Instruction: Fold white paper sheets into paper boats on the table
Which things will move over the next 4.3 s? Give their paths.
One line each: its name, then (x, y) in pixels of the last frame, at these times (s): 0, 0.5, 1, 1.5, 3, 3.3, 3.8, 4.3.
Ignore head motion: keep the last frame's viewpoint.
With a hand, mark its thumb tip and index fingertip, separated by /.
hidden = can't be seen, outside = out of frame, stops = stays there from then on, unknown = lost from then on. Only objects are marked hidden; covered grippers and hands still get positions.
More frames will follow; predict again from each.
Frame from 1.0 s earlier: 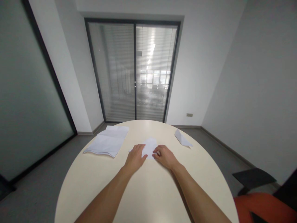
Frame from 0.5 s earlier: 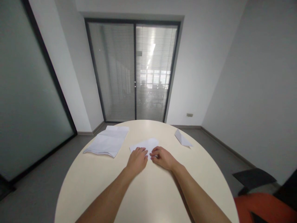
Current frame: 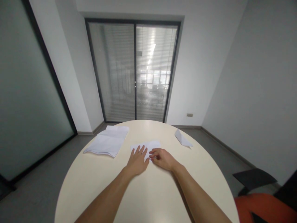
folded white paper sheet: (148, 149) (149, 149) (149, 150) (150, 150) stops
left hand: (148, 158)/(147, 149) (150, 160)/(151, 152) (147, 157)/(143, 148) (153, 160)/(145, 150) (154, 163)/(151, 151) (153, 161)/(149, 150) (147, 155)/(144, 148) (153, 161)/(148, 150)
right hand: (152, 159)/(149, 158) (154, 154)/(152, 148) (151, 158)/(151, 148) (153, 155)/(154, 147) (165, 147)/(165, 141) (153, 154)/(149, 151) (153, 156)/(152, 147) (155, 152)/(152, 147)

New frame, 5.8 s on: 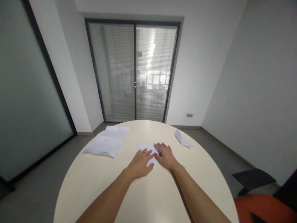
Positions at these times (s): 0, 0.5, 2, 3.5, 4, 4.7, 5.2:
left hand: (153, 165)/(155, 155) (153, 164)/(154, 154) (151, 160)/(149, 150) (151, 159)/(147, 149) (151, 159)/(147, 149) (152, 163)/(149, 151) (147, 159)/(148, 150)
right hand: (156, 154)/(154, 145) (158, 152)/(155, 144) (152, 155)/(148, 150) (150, 155)/(149, 149) (154, 153)/(157, 146) (154, 154)/(152, 148) (151, 166)/(150, 149)

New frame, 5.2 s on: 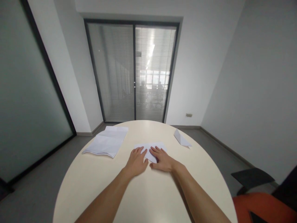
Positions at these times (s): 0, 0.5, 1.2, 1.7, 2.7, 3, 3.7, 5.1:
folded white paper sheet: (149, 152) (149, 151) (149, 149) (150, 148) (152, 147) (152, 152) (151, 151) (147, 149)
left hand: (147, 159)/(147, 150) (146, 157)/(147, 151) (144, 154)/(147, 151) (142, 151)/(145, 150) (140, 146)/(138, 142) (141, 152)/(141, 148) (147, 158)/(150, 156) (146, 156)/(148, 153)
right hand: (150, 166)/(150, 149) (155, 160)/(149, 154) (157, 156)/(151, 151) (160, 151)/(156, 149) (165, 142)/(168, 135) (166, 147)/(166, 139) (156, 153)/(153, 149) (155, 156)/(153, 156)

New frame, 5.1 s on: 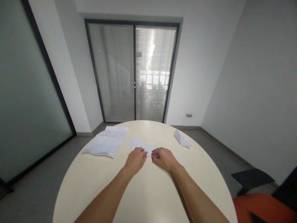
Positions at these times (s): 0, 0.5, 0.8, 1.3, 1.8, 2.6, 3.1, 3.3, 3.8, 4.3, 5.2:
folded white paper sheet: (147, 149) (146, 148) (146, 148) (146, 148) (147, 147) (155, 149) (156, 150) (156, 150) (155, 150) (155, 151) (153, 151)
left hand: (146, 156)/(148, 154) (147, 157)/(152, 158) (146, 157)/(152, 157) (147, 158)/(153, 158) (148, 158)/(153, 154) (147, 157)/(150, 153) (146, 156)/(149, 156) (144, 155)/(148, 155) (144, 155)/(145, 153) (143, 152)/(145, 153) (140, 151)/(142, 153)
right hand: (154, 156)/(152, 157) (156, 153)/(152, 152) (156, 153)/(154, 150) (156, 154)/(152, 154) (155, 152)/(154, 155) (157, 152)/(165, 145) (161, 150)/(165, 145) (161, 150)/(165, 145) (160, 150)/(164, 145) (159, 151)/(163, 145) (157, 153)/(162, 145)

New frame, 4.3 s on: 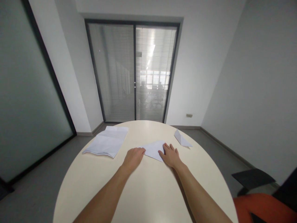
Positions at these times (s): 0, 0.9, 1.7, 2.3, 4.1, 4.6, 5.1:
folded white paper sheet: (155, 151) (153, 151) (152, 149) (149, 150) (152, 153) (152, 154) (153, 156)
left hand: (144, 152)/(145, 153) (140, 151)/(142, 153) (145, 153)/(143, 149) (145, 155)/(138, 147) (137, 151)/(140, 145) (136, 152)/(142, 144) (137, 152)/(144, 150)
right hand: (160, 151)/(163, 145) (157, 152)/(162, 145) (156, 153)/(163, 145) (153, 155)/(158, 145) unknown

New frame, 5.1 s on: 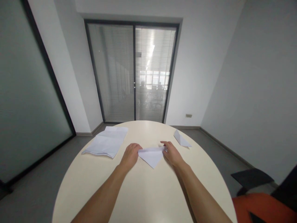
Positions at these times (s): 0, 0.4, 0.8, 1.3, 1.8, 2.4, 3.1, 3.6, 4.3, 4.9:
left hand: (136, 152)/(143, 150) (137, 153)/(141, 155) (145, 156)/(142, 157) (150, 160)/(146, 151) (151, 161)/(146, 151) (152, 161)/(148, 151) (151, 160)/(148, 150) (149, 158)/(146, 150) (143, 159)/(149, 151) (152, 160)/(150, 153)
right hand: (166, 152)/(161, 143) (165, 154)/(160, 152) (165, 153)/(158, 151) (161, 154)/(155, 150) (159, 152)/(157, 153) (150, 155)/(153, 148) (151, 155)/(149, 149) (151, 155)/(150, 148) (155, 155)/(152, 155) (154, 156)/(150, 154)

